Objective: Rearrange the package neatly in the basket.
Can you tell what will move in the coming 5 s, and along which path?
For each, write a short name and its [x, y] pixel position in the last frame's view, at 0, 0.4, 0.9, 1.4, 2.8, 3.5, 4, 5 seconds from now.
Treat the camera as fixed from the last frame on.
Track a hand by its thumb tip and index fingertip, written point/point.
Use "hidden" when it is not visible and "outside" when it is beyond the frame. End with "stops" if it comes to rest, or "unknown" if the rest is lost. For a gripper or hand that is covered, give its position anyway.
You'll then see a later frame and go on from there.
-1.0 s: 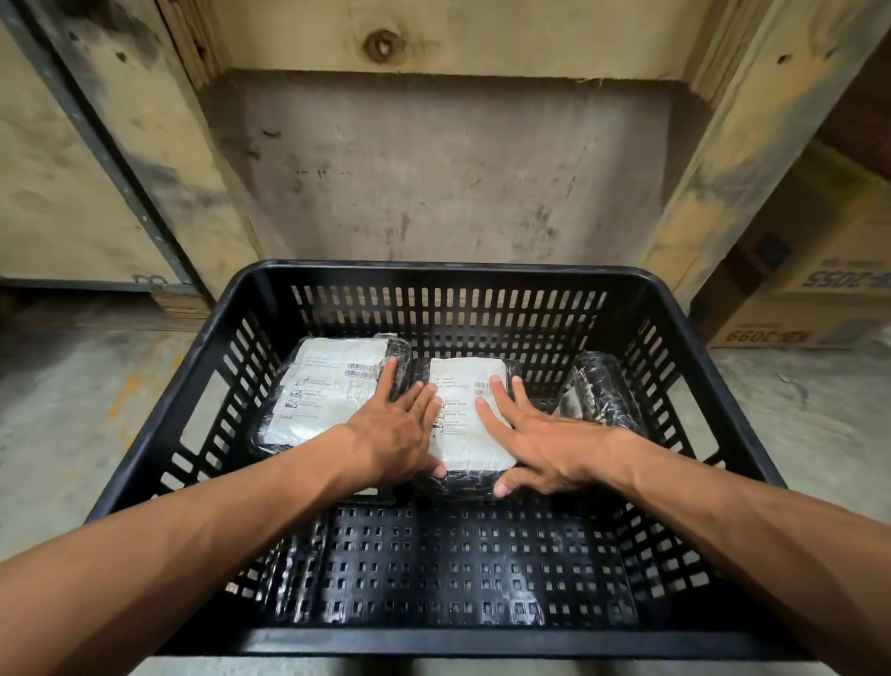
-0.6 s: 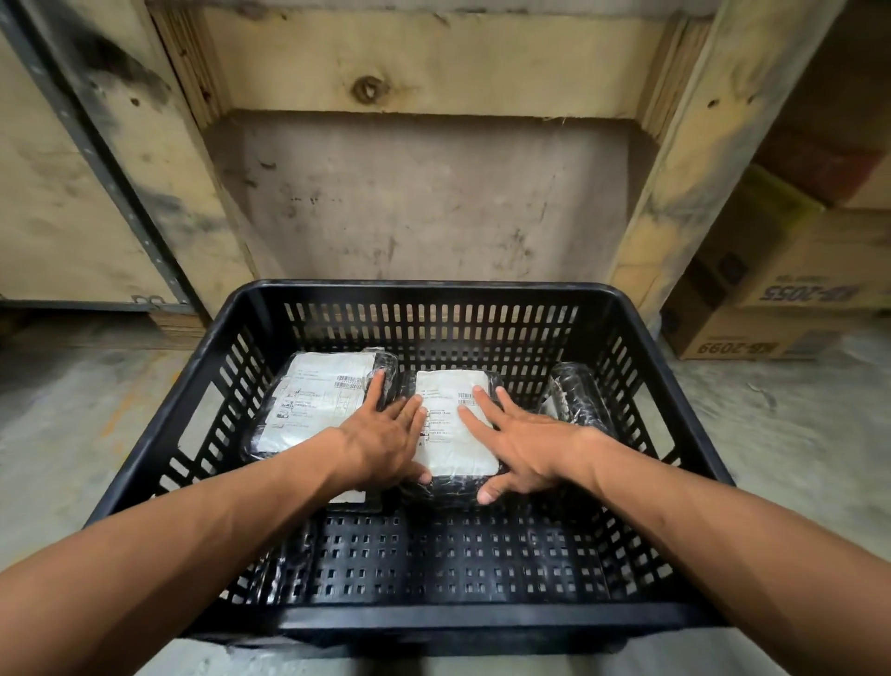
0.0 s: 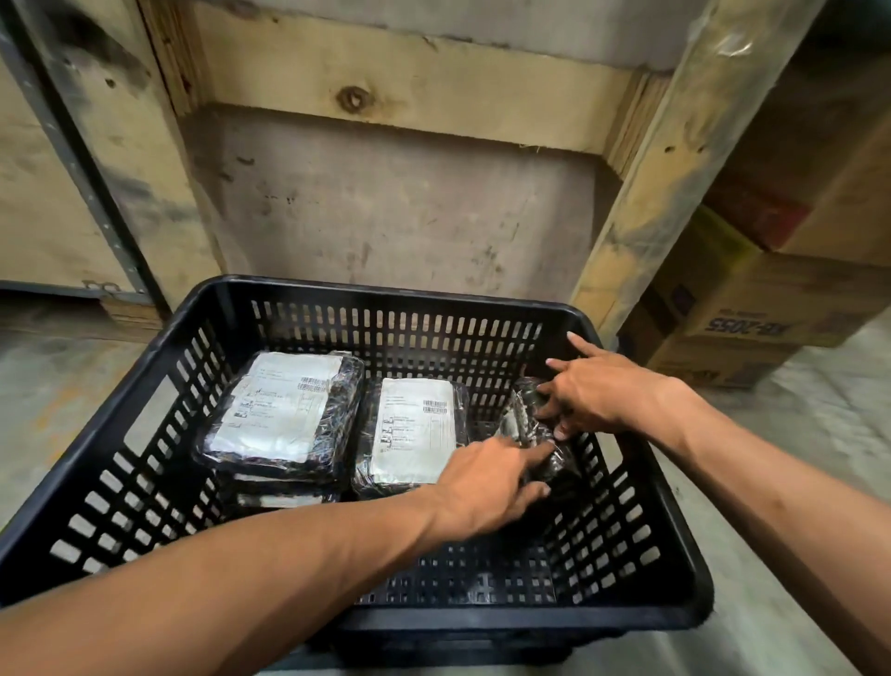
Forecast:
small black plastic-wrapped package with white label: [537, 435] [508, 430] [501, 461] [439, 386] [430, 311] [420, 401] [415, 412] [406, 409]
left hand: [545, 480]/[551, 433] [523, 476]/[496, 440] [509, 439]/[481, 420] [395, 344]/[398, 322] [378, 324]/[373, 243] [405, 413]/[374, 332] [399, 474]/[398, 368] [363, 463]/[368, 375]
right hand: [552, 432]/[533, 414] [544, 432]/[488, 406] [513, 421]/[479, 396] [454, 359]/[453, 290] [460, 319]/[493, 251] [431, 446]/[476, 347] [415, 477]/[450, 369] [396, 488]/[393, 382]

